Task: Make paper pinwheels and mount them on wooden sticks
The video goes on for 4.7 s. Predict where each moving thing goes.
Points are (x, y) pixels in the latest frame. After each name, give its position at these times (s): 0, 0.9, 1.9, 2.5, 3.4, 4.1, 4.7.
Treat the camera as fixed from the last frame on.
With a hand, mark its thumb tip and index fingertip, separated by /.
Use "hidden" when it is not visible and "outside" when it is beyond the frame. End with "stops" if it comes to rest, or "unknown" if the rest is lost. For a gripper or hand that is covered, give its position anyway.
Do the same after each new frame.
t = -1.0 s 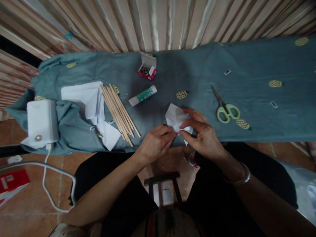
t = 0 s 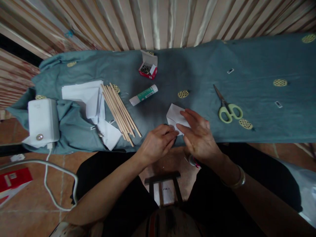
left hand: (176, 138)/(180, 135) (166, 126)/(169, 124) (177, 141)/(177, 140) (177, 141)/(182, 135) (177, 142)/(179, 138) stops
right hand: (184, 133)/(174, 129) (195, 130)/(184, 125) (190, 138)/(186, 135) (183, 133)/(184, 134) (183, 131)/(182, 133) (182, 131)/(181, 132) (182, 133)/(176, 130)

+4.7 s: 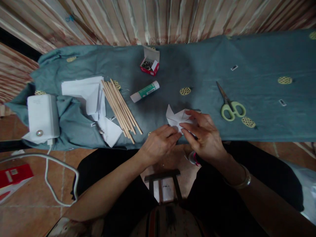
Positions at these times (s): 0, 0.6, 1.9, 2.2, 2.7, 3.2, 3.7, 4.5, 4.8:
left hand: (178, 139)/(180, 137) (179, 139)/(179, 137) (179, 136)/(178, 129) (180, 139)/(180, 134) (179, 137)/(179, 136) (173, 138)/(176, 135) stops
right hand: (184, 131)/(177, 128) (183, 133)/(174, 128) (195, 128)/(191, 128) (193, 132)/(189, 132) (197, 131)/(186, 121) (195, 133)/(183, 126) (181, 135)/(178, 135) (183, 131)/(179, 131) (182, 132)/(179, 131)

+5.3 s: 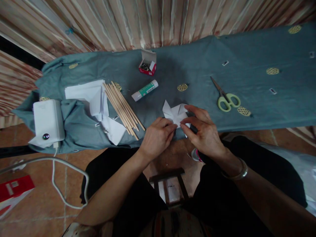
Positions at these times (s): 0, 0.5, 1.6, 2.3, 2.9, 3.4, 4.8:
right hand: (183, 124)/(180, 124) (184, 126)/(173, 121) (183, 126)/(172, 119) (184, 120)/(188, 102) (183, 117)/(189, 101) (185, 120)/(183, 107) (180, 119)/(176, 117)

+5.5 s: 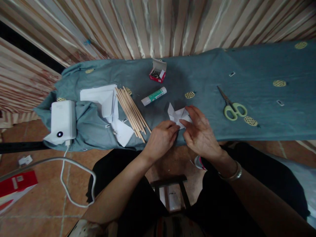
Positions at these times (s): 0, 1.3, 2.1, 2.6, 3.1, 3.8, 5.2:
white paper pinwheel: (179, 118) (178, 119) (174, 117) (174, 119) (173, 118) (112, 93) (126, 95)
left hand: (176, 131)/(180, 129) (175, 115)/(177, 118) (179, 121)/(174, 114) (178, 123)/(174, 116) (177, 121)/(171, 115) (112, 95)/(110, 92) (128, 98)/(124, 92)
right hand: (186, 130)/(175, 121) (186, 127)/(178, 124) (181, 136)/(174, 119) (185, 136)/(175, 122) (183, 133)/(175, 120) (158, 71)/(157, 74) (180, 97)/(179, 99)

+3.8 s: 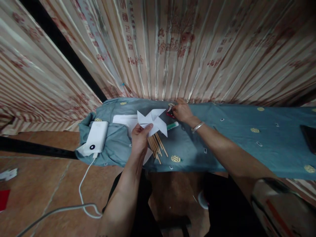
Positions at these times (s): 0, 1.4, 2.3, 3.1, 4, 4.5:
white paper pinwheel: (153, 122) (160, 125) (184, 126) (194, 134) stops
small metal thumbtack: hidden (196, 131) hidden (196, 139) stops
left hand: (154, 124)/(150, 121) (163, 127)/(158, 123) (187, 128)/(180, 124) (195, 138)/(191, 131) stops
right hand: (174, 110)/(173, 112) (190, 130)/(188, 130) (192, 142)/(189, 143) (198, 141)/(197, 140) stops

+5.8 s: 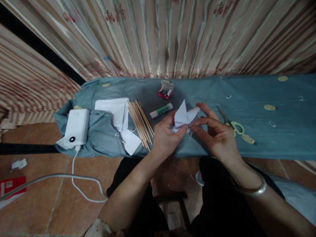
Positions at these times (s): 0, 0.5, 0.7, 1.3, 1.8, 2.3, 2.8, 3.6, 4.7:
white paper pinwheel: (186, 120) (186, 121) (186, 122) (186, 122) (187, 124) (188, 125) (189, 126) (189, 126) (187, 123)
left hand: (187, 126)/(184, 112) (186, 126)/(186, 112) (189, 128)/(187, 112) (189, 127)/(187, 114) (189, 129)/(189, 116) (189, 129)/(187, 118) (187, 127)/(186, 125) (188, 126)/(185, 123) (190, 126)/(186, 119)
right hand: (191, 128)/(191, 127) (190, 128)/(190, 127) (190, 128)/(190, 128) (189, 128)/(194, 124) (191, 128)/(198, 111) (192, 127)/(197, 109) (192, 126)/(201, 106) (192, 125)/(202, 106) (192, 125)/(198, 108)

